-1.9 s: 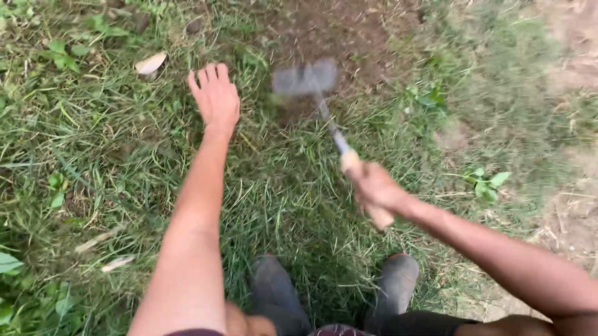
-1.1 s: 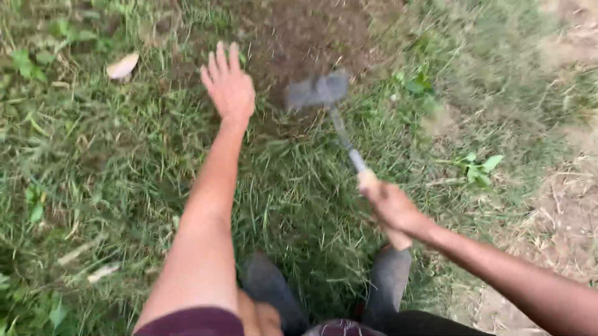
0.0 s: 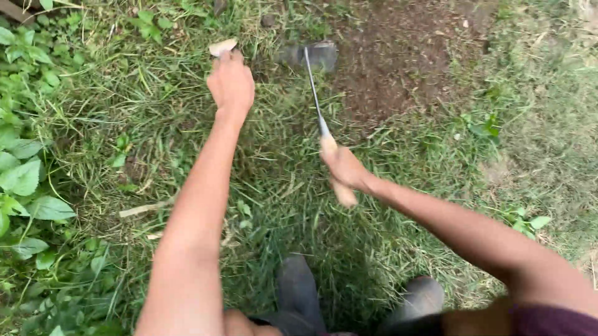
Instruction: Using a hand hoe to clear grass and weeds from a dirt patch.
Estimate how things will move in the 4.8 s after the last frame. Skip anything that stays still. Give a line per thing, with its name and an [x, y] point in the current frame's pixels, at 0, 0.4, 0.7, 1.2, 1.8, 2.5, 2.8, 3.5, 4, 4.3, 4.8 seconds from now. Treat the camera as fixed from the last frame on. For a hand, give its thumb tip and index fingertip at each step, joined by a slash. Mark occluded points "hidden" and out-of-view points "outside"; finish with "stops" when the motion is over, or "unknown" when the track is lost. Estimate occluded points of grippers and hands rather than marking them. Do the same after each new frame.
hand hoe with wooden handle: [322, 123] [372, 61] [327, 37] [298, 92] [372, 12] [326, 57] [334, 78] [360, 34] [415, 63] [418, 52] [356, 19]
pale dry leaf: [222, 47] [222, 47] [222, 47] [222, 47] [222, 47] [222, 47] [222, 47] [222, 47] [222, 47] [221, 41] [147, 47]
bunch of cut grass: hidden hidden hidden hidden hidden hidden hidden hidden [287, 94] [242, 72] [98, 131]
left hand: [244, 68]/[236, 56] [237, 91]/[226, 81] [231, 98]/[218, 85] [177, 19]/[168, 15] [241, 93]/[232, 81] [240, 98]/[233, 88] [242, 97]/[236, 86] [254, 64]/[250, 50] [305, 89]/[306, 61] [254, 81]/[247, 83] [75, 149]/[65, 143]
right hand: [322, 155]/[328, 163] [388, 108]/[389, 121] [313, 79]/[318, 92] [314, 130]/[311, 129] [362, 40]/[360, 53] [333, 91]/[336, 100] [343, 83]/[344, 89] [351, 75]/[351, 87] [407, 93]/[404, 108] [412, 74]/[408, 89] [348, 38]/[345, 55]

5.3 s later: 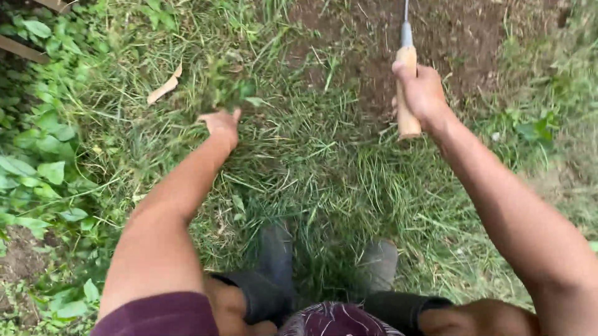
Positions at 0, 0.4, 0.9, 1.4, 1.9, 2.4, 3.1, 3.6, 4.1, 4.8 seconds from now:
hand hoe with wooden handle: [406, 42] [364, 28] [379, 48] [394, 14] [360, 4] [342, 21] outside [283, 139] [306, 87] [328, 80]
bunch of cut grass: [222, 98] [86, 225] hidden hidden hidden hidden hidden hidden hidden hidden
left hand: [229, 139]/[235, 107] [134, 190]/[127, 184] [305, 148]/[308, 105] [192, 136]/[211, 124] [268, 25]/outside [220, 76]/[220, 63] [235, 61]/[234, 61] outside [208, 2]/outside [240, 5]/outside
right hand: [397, 64]/[395, 80] [351, 35]/[354, 52] [372, 76]/[374, 88] [380, 35]/[380, 47] [358, 41]/[363, 57] [342, 53]/[344, 66] [328, 28]/[333, 47] [296, 176]/[294, 176] [317, 125]/[324, 134] [326, 116]/[329, 114]

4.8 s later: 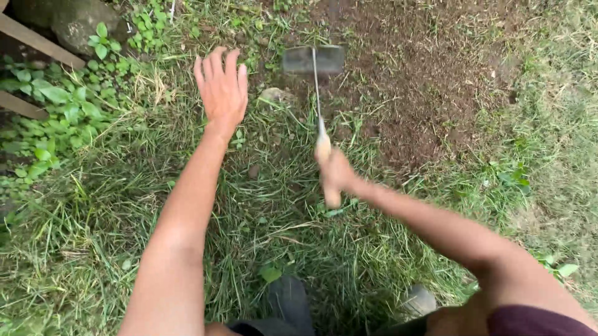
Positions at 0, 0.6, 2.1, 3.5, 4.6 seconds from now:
hand hoe with wooden handle: [320, 124] [296, 175] [286, 85] [329, 33] [236, 40]
crumpled clear plastic scrap: [275, 96] [262, 144] hidden [182, 167] [182, 167]
left hand: [243, 65]/[234, 50] [228, 64]/[224, 49] [195, 142]/[186, 129] [265, 126]/[262, 129] [166, 93]/[150, 79]
right hand: [321, 156]/[323, 154] [306, 210]/[306, 210] [291, 117]/[295, 127] [329, 70]/[331, 84] [253, 78]/[258, 77]

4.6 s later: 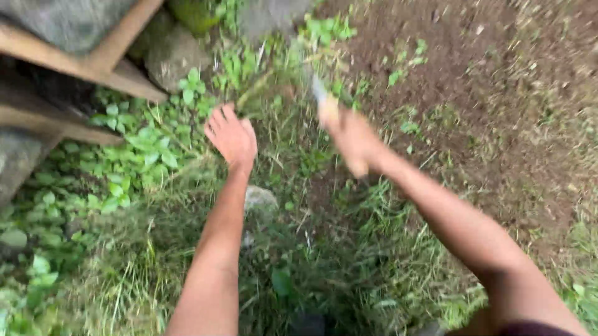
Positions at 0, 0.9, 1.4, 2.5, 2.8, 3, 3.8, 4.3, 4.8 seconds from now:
hand hoe with wooden handle: [318, 88] [332, 164] [291, 151] [374, 197] [416, 180] [403, 80] [431, 133] [461, 133] [463, 131]
thin white plastic stick: [259, 49] [259, 49] [274, 68] [263, 61] stops
left hand: [243, 122]/[233, 108] [214, 107]/[201, 95] [208, 107]/[196, 96] [273, 111]/[265, 88] [332, 168]/[330, 131] [314, 206]/[325, 181] [286, 154]/[286, 117] [346, 153]/[351, 125] [330, 144]/[331, 127]
right hand: [326, 125]/[329, 122] [343, 198]/[344, 201] [304, 181]/[313, 185] [377, 235]/[379, 235] [411, 223]/[411, 238] [401, 107]/[402, 122] [434, 170]/[432, 181] [454, 164]/[453, 179] [458, 164]/[456, 176]

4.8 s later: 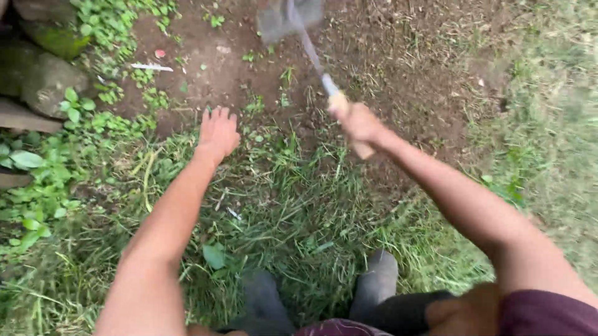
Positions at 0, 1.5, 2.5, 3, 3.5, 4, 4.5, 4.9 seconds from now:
hand hoe with wooden handle: [327, 83] [409, 87] [462, 71] [434, 58] [443, 93] [495, 67] [495, 70] [480, 77]
left hand: [234, 133]/[230, 116] [182, 209]/[206, 193] [288, 159]/[303, 145] [282, 152]/[283, 153] [211, 141]/[208, 144] [243, 161]/[238, 157] [252, 159]/[247, 153] [255, 159]/[252, 151]
right hand: [334, 113]/[339, 124] [409, 112]/[409, 123] [445, 93]/[445, 104] [425, 81]/[424, 90] [444, 121]/[443, 138] [484, 87]/[478, 106] [481, 99]/[481, 105] [476, 98]/[476, 111]

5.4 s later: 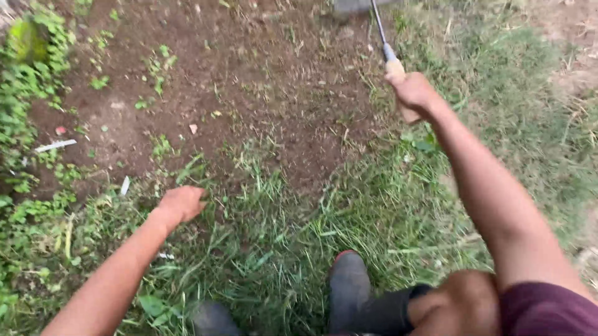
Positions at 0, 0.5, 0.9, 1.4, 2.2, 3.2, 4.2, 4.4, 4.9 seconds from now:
hand hoe with wooden handle: [389, 52] [375, 19] [305, 44] [339, 65] [289, 3] [295, 18] [293, 44] [296, 29] [297, 23]
left hand: [203, 202]/[201, 194] [203, 214]/[201, 205] [198, 208]/[197, 201] [207, 210]/[207, 199] [215, 212]/[212, 204] [218, 205]/[214, 199] [221, 201]/[219, 196] stops
right hand: [388, 76]/[398, 93] [371, 42]/[371, 56] [316, 60]/[322, 73] [346, 89]/[355, 106] [292, 27]/[297, 43] [303, 54]/[314, 51] [300, 76]/[309, 89] [304, 55]/[310, 70] [307, 46]/[321, 59]

